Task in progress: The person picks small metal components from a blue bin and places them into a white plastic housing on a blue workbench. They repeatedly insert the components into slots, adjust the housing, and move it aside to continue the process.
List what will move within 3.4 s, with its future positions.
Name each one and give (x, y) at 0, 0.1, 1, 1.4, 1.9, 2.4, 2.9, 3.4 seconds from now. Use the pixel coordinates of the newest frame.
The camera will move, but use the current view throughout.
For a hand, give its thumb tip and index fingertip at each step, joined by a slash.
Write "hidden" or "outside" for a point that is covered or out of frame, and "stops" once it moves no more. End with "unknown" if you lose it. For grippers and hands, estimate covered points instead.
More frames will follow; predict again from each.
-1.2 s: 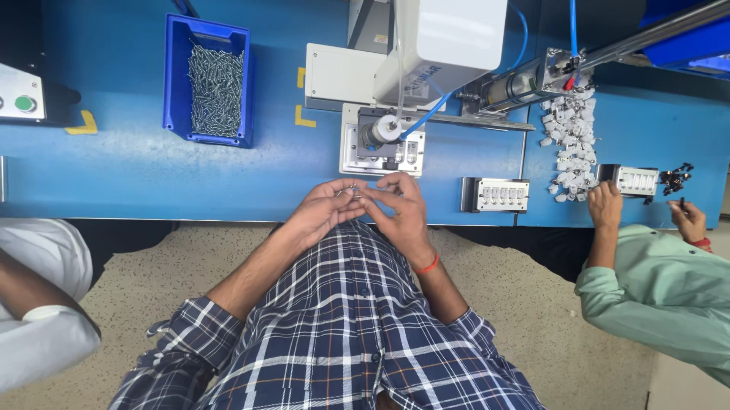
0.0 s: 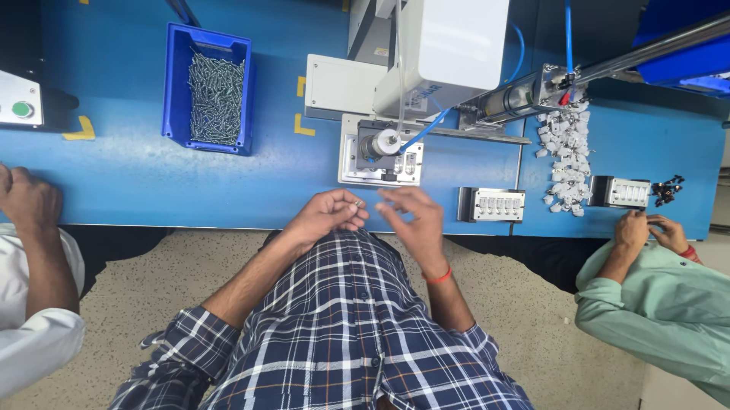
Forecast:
small metal components: (358, 205) (363, 209) (349, 158) (342, 160) (340, 167) (323, 149) (327, 148) (330, 147)
left hand: (354, 207)/(362, 207) (358, 209)/(365, 211) (307, 201)/(315, 198) (306, 196)/(319, 198) (310, 187)/(319, 184) (292, 202)/(304, 183) (292, 196)/(294, 181) (289, 190)/(295, 187)
right hand: (381, 204)/(382, 192) (371, 212)/(370, 199) (338, 155)/(338, 150) (326, 161)/(325, 147) (327, 170)/(327, 163) (313, 153)/(313, 147) (318, 151)/(317, 143) (319, 149)/(318, 140)

